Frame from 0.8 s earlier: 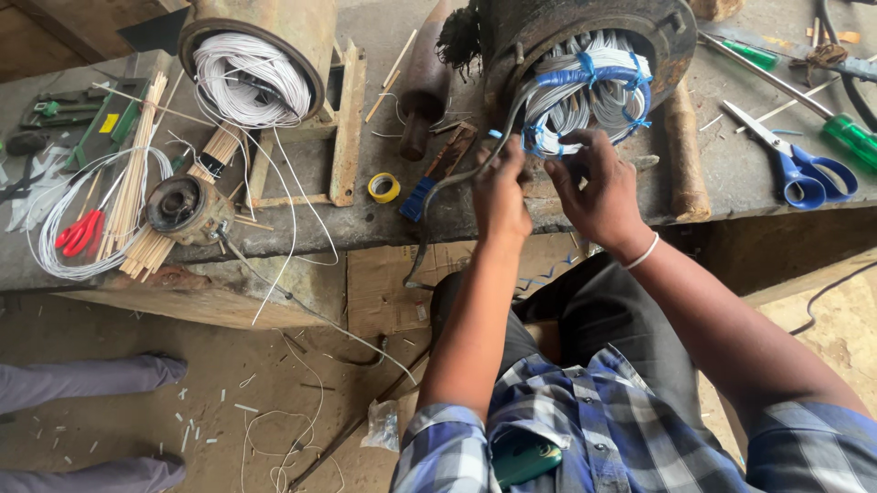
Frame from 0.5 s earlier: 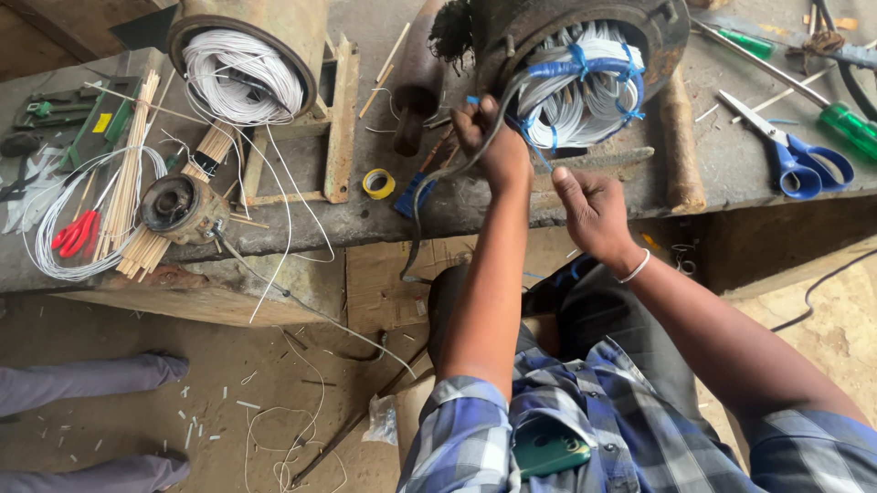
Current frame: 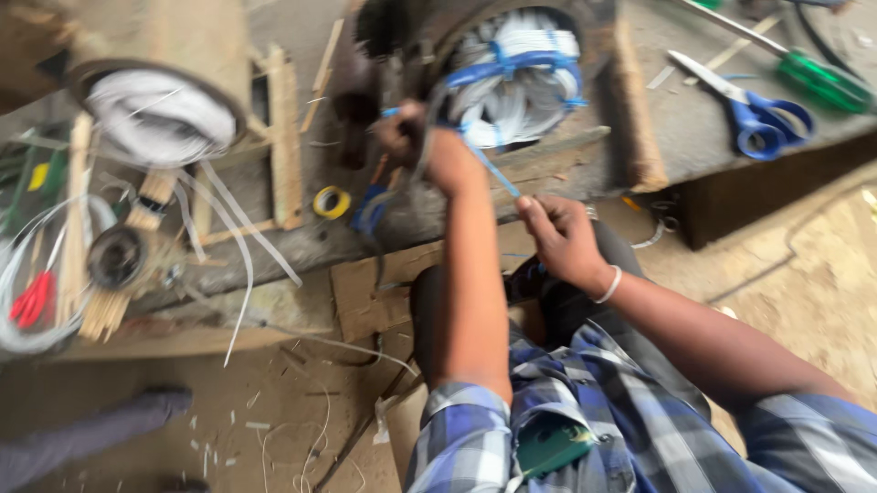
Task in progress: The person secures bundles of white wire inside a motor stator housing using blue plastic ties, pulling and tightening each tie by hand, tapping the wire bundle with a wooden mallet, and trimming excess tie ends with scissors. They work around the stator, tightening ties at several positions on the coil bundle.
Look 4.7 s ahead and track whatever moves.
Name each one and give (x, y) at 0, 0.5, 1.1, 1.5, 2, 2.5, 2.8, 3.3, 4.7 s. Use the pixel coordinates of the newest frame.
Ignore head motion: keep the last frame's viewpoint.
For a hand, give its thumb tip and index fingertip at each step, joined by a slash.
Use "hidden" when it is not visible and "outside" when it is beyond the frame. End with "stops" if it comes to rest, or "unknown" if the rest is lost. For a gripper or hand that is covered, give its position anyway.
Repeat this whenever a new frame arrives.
blue-handled scissors: (741, 101) (738, 96) (818, 114) (631, 197) (529, 162) (609, 203) hidden hidden hidden
blue plastic tie strip: (485, 163) (505, 154) (454, 128) (452, 248) (457, 247) (463, 204) (457, 332) (437, 344) (437, 344)
left hand: (403, 106)/(408, 117) (470, 130)/(440, 115) (465, 138)/(469, 138) (459, 143)/(476, 158) (458, 146)/(473, 146) (473, 215)/(484, 227) (470, 315)/(475, 314) (367, 454)/(359, 438) outside
right hand: (525, 199)/(537, 233) (735, 134)/(736, 128) (758, 186)/(768, 173) (686, 220)/(663, 190) (569, 182)/(556, 174) (666, 248)/(626, 216) (663, 252)/(655, 217) (564, 193)/(566, 176) (460, 344)/(435, 305)

